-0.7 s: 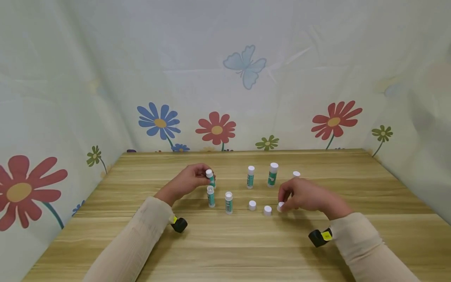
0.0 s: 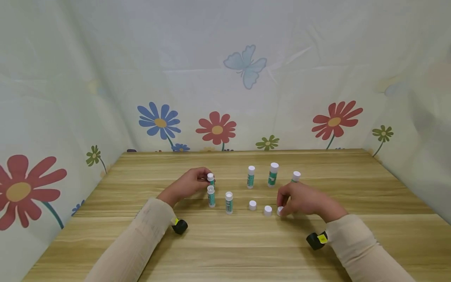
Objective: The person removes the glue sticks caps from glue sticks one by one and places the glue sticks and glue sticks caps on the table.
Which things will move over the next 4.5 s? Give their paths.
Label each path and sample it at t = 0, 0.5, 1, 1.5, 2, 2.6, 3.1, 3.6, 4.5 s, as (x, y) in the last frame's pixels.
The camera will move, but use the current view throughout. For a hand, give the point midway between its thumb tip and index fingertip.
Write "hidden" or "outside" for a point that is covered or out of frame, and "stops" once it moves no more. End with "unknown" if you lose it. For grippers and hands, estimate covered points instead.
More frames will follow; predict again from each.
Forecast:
small green and white glue stick: (251, 178) (251, 178) (251, 178) (251, 178) (251, 178) (252, 179) (251, 179) (251, 178) (247, 166)
small white cap: (252, 169) (252, 169) (252, 169) (252, 169) (252, 169) (252, 169) (251, 169) (252, 168) (247, 155)
left hand: (216, 180) (216, 179) (219, 169) (241, 163) (255, 163) (257, 170) (254, 176) (255, 176) (252, 164)
right hand: (280, 208) (281, 209) (282, 209) (282, 209) (282, 209) (282, 209) (282, 209) (282, 209) (273, 190)

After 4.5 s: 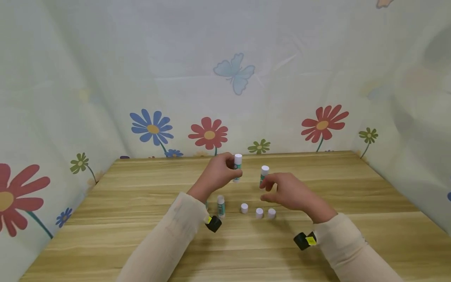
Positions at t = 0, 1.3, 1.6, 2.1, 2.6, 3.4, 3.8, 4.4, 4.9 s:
small green and white glue stick: (237, 169) (243, 196) (243, 196) (244, 199) stops
small white cap: (238, 158) (244, 185) (244, 185) (245, 187) (245, 187) (244, 185) (243, 186) (243, 186) (247, 181)
left hand: (243, 168) (248, 195) stops
right hand: (263, 193) (244, 185) (245, 186) (244, 186) (245, 186) (246, 185) (244, 182) (244, 184) (249, 179)

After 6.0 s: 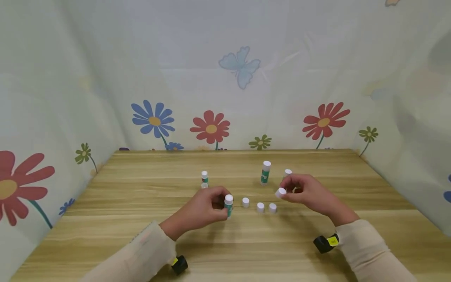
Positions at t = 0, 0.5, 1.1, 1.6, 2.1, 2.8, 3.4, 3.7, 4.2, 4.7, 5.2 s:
small green and white glue stick: (228, 207) (222, 211) (219, 212) (220, 212) stops
small white cap: (280, 193) (285, 206) (284, 212) stops
left hand: (235, 204) (228, 209) (225, 209) (225, 209) (224, 195) (255, 171) (269, 158) (269, 158) (267, 167) (270, 170) (269, 170)
right hand: (281, 192) (285, 203) (285, 209) stops

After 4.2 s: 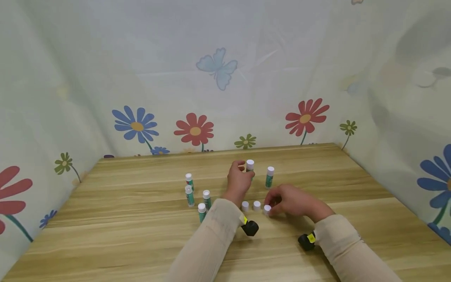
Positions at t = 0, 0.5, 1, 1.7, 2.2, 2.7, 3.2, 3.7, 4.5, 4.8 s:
large green and white glue stick: (249, 172) (250, 171) (248, 172) (249, 164) (246, 164) (235, 173) (223, 187) stops
large white cap: (250, 164) (250, 164) (249, 163) (250, 155) (246, 154) (236, 162) (224, 175) (224, 177) (228, 177) (225, 174)
left hand: (251, 165) (254, 168) (253, 168) (254, 160) (250, 159) (242, 167) (231, 181) stops
right hand: (269, 207) (269, 208) (269, 208) (265, 187) (261, 170) (250, 171) (232, 176) (224, 175) (227, 174) (228, 173)

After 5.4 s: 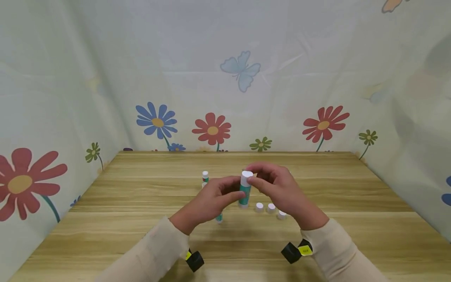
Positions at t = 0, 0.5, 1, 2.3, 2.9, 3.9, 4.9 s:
large green and white glue stick: (245, 192) (243, 190) (246, 198) (243, 192) (246, 200) (212, 185) (203, 197)
large white cap: (247, 178) (246, 175) (248, 183) (245, 177) (249, 183) (275, 179) (285, 211)
left hand: (251, 184) (249, 186) (251, 191) (249, 187) (252, 191) (218, 179) (210, 194)
right hand: (249, 175) (247, 176) (250, 180) (249, 178) (251, 178) (276, 178) (286, 208)

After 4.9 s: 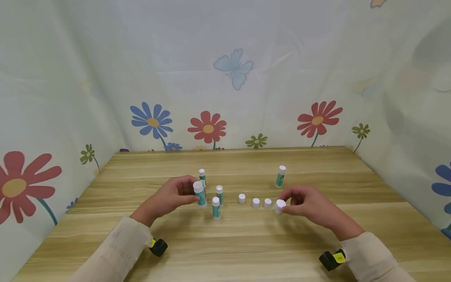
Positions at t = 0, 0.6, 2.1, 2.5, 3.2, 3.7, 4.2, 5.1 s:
large green and white glue stick: (200, 194) (198, 204) stops
large white cap: (280, 206) (284, 220) stops
small green and white glue stick with cap: (280, 176) (280, 176) (280, 176) (280, 176) (281, 176) (280, 176) (280, 176) (276, 165)
left hand: (206, 191) (205, 200) (226, 172) (272, 160) (284, 168) (286, 175) (285, 174) (281, 164)
right hand: (282, 203) (284, 217) (284, 219) (284, 219) (285, 219) (286, 219) (286, 219) (285, 186)

